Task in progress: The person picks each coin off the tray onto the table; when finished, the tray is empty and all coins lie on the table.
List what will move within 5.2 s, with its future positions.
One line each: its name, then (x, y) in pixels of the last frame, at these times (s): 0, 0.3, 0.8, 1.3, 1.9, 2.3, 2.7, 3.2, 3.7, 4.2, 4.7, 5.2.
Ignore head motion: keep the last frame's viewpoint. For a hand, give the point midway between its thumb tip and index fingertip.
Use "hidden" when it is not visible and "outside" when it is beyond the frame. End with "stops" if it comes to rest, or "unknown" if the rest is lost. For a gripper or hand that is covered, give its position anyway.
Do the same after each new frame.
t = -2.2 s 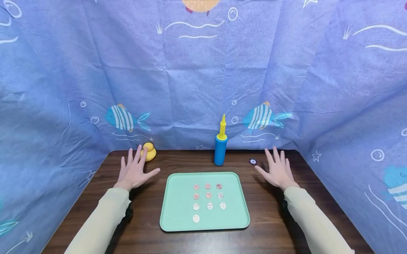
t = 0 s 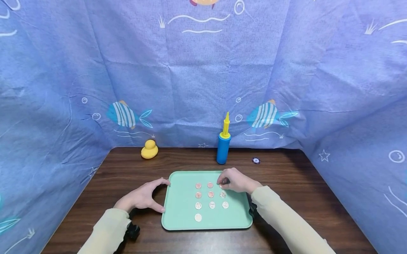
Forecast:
copper coin: (221, 185) (221, 185) (223, 186) (230, 183) (246, 176) (248, 180) stops
right hand: (220, 187) (221, 187) (224, 188) (229, 184) (247, 177) (249, 181) (248, 180) (248, 180) (248, 180) (233, 177) (218, 183) (209, 186)

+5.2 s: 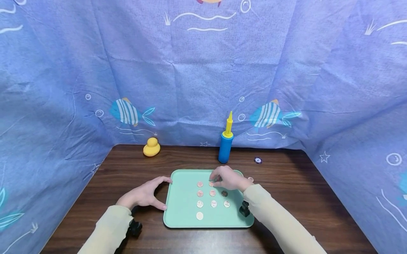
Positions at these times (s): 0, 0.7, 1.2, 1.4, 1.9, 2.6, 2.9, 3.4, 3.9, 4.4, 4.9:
copper coin: (211, 184) (211, 184) (211, 185) (210, 184) (211, 184) (213, 186) (218, 184) (230, 181) (244, 176) (254, 178) (258, 179)
right hand: (211, 185) (208, 186) (209, 186) (209, 186) (209, 186) (212, 187) (217, 186) (229, 182) (243, 178) (254, 179) (257, 182)

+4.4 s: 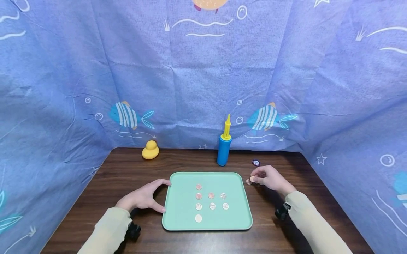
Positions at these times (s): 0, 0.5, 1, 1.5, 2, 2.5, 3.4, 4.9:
right hand: (252, 180) (256, 183) (256, 184) (255, 184) (245, 180) (233, 179) (210, 184) (197, 190)

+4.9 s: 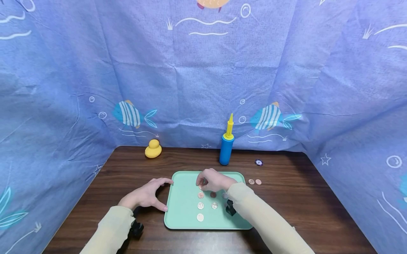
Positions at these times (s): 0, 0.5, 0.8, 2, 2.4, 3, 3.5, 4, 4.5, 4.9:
copper coin: (200, 186) (202, 186) (203, 187) (240, 178) (249, 179) (262, 179) (264, 182) stops
right hand: (199, 189) (200, 189) (201, 188) (240, 179) (249, 180) (262, 180) (266, 183) stops

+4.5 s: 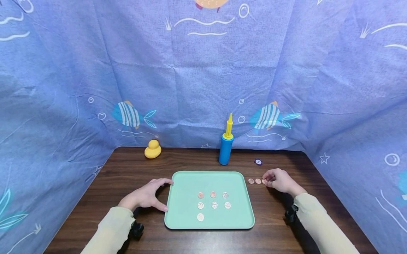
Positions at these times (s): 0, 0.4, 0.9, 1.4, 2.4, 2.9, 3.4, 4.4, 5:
right hand: (265, 184) (265, 184) (265, 183) (251, 180) (224, 196) stops

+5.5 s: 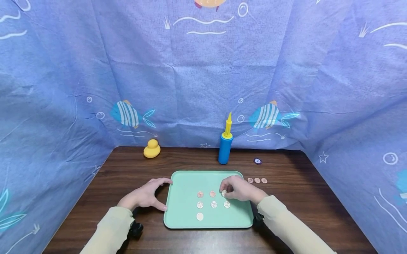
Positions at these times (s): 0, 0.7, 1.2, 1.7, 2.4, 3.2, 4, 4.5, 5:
silver coin: (224, 193) (227, 190) (241, 184) (251, 185) (252, 190) (252, 188) (251, 187) (252, 187) hidden
right hand: (224, 196) (227, 191) (242, 185) (252, 186) (253, 191) (254, 191) (253, 189) (254, 181) (237, 183)

